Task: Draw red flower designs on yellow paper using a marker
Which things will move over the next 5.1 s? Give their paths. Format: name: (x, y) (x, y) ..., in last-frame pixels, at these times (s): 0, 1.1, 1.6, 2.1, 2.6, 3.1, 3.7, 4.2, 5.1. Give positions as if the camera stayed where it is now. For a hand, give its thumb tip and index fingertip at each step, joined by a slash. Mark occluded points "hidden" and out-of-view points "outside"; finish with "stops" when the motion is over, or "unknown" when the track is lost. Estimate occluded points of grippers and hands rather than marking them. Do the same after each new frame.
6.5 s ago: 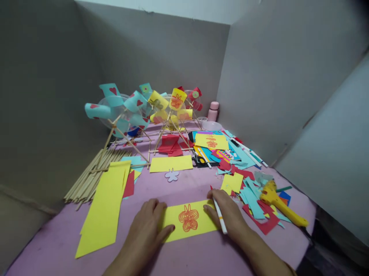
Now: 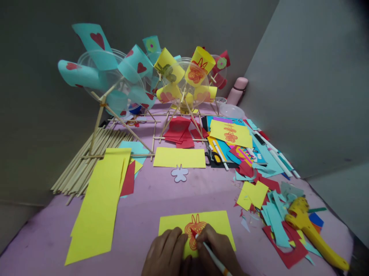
white marker with red tip: (212, 255) (229, 256) (236, 254) (235, 257) (235, 260) stops
left hand: (184, 253)/(185, 237) (182, 253)/(187, 235) (194, 237)/(200, 225) (198, 234)/(202, 224) stops
right hand: (200, 240)/(201, 247) (212, 238)/(216, 247) (215, 235)/(216, 239) (216, 236)/(218, 243) (214, 240)/(215, 244) (212, 237)/(213, 244) (214, 239)/(216, 244) (217, 237)/(218, 244) (215, 236)/(217, 243)

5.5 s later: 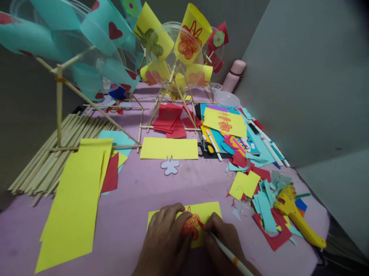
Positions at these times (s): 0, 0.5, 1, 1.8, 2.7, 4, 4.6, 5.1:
white marker with red tip: (227, 252) (225, 253) (225, 255) (220, 257) (220, 257) (229, 253) (219, 260) (216, 261)
left hand: (187, 229)/(192, 217) (187, 228)/(192, 217) (186, 229)/(191, 218) (187, 230)/(192, 219) (186, 229)/(192, 218) (181, 239)/(192, 218) stops
right hand: (208, 231)/(209, 238) (208, 235)/(207, 240) (206, 238)/(206, 244) (195, 237)/(198, 243) (196, 239)/(199, 245) (207, 237)/(209, 244) (198, 245)/(198, 251) (196, 246)/(199, 251)

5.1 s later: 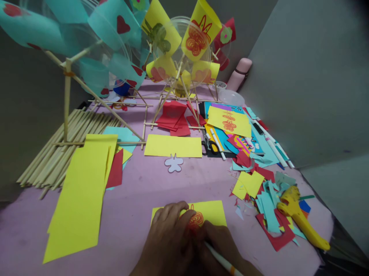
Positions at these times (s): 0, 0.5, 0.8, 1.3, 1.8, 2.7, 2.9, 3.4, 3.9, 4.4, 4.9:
white marker with red tip: (219, 258) (222, 257) (223, 256) (219, 254) (217, 254) (234, 259) (234, 253) (225, 248) (226, 248) (224, 244) (212, 249)
left hand: (185, 236)/(196, 216) (184, 239)/(196, 216) (185, 238)/(196, 217) (184, 239)/(196, 216) (185, 237)/(196, 216) (181, 240)/(196, 215) (180, 240)/(195, 214) (181, 237)/(195, 212) (181, 238)/(195, 213) (181, 236)/(191, 210) (187, 233)/(191, 213)

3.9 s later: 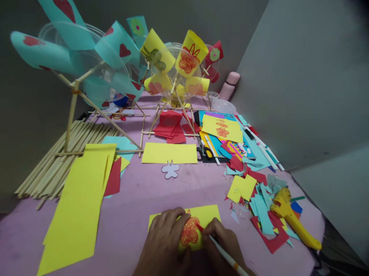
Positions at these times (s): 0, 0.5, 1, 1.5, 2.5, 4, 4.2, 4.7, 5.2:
white marker with red tip: (223, 252) (220, 249) (210, 255) (208, 253) (213, 252) (219, 250) (219, 250) (219, 251) (220, 248)
left hand: (179, 245)/(192, 219) (178, 243)/(188, 215) (184, 239)/(188, 219) (182, 241)/(189, 218) (181, 242)/(189, 220) stops
right hand: (205, 234)/(208, 242) (203, 230)/(205, 237) (191, 241)/(194, 245) (190, 236)/(193, 242) (194, 235)/(197, 242) (201, 231)/(204, 240) stops

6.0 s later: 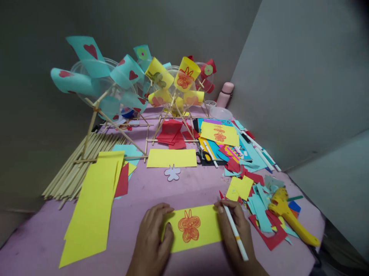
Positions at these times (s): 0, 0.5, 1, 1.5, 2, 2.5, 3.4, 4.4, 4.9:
white marker with red tip: (233, 225) (235, 244) (212, 243) (210, 243) (210, 244) (212, 242) (215, 237) (223, 227) (234, 228)
left hand: (169, 225)/(174, 213) (170, 239)/(175, 216) (180, 242)/(183, 224) (180, 244)/(182, 223) (180, 243)/(182, 223) (181, 243)/(182, 223) (182, 243)/(180, 223) (178, 240)/(180, 222) (172, 244)/(172, 216)
right hand: (220, 208)/(218, 206) (218, 222)/(213, 221) (194, 238)/(194, 243) (193, 238)/(192, 242) (194, 239)/(192, 243) (195, 238)/(194, 241) (196, 229)/(199, 233) (202, 215)/(204, 221) (219, 210)/(215, 209)

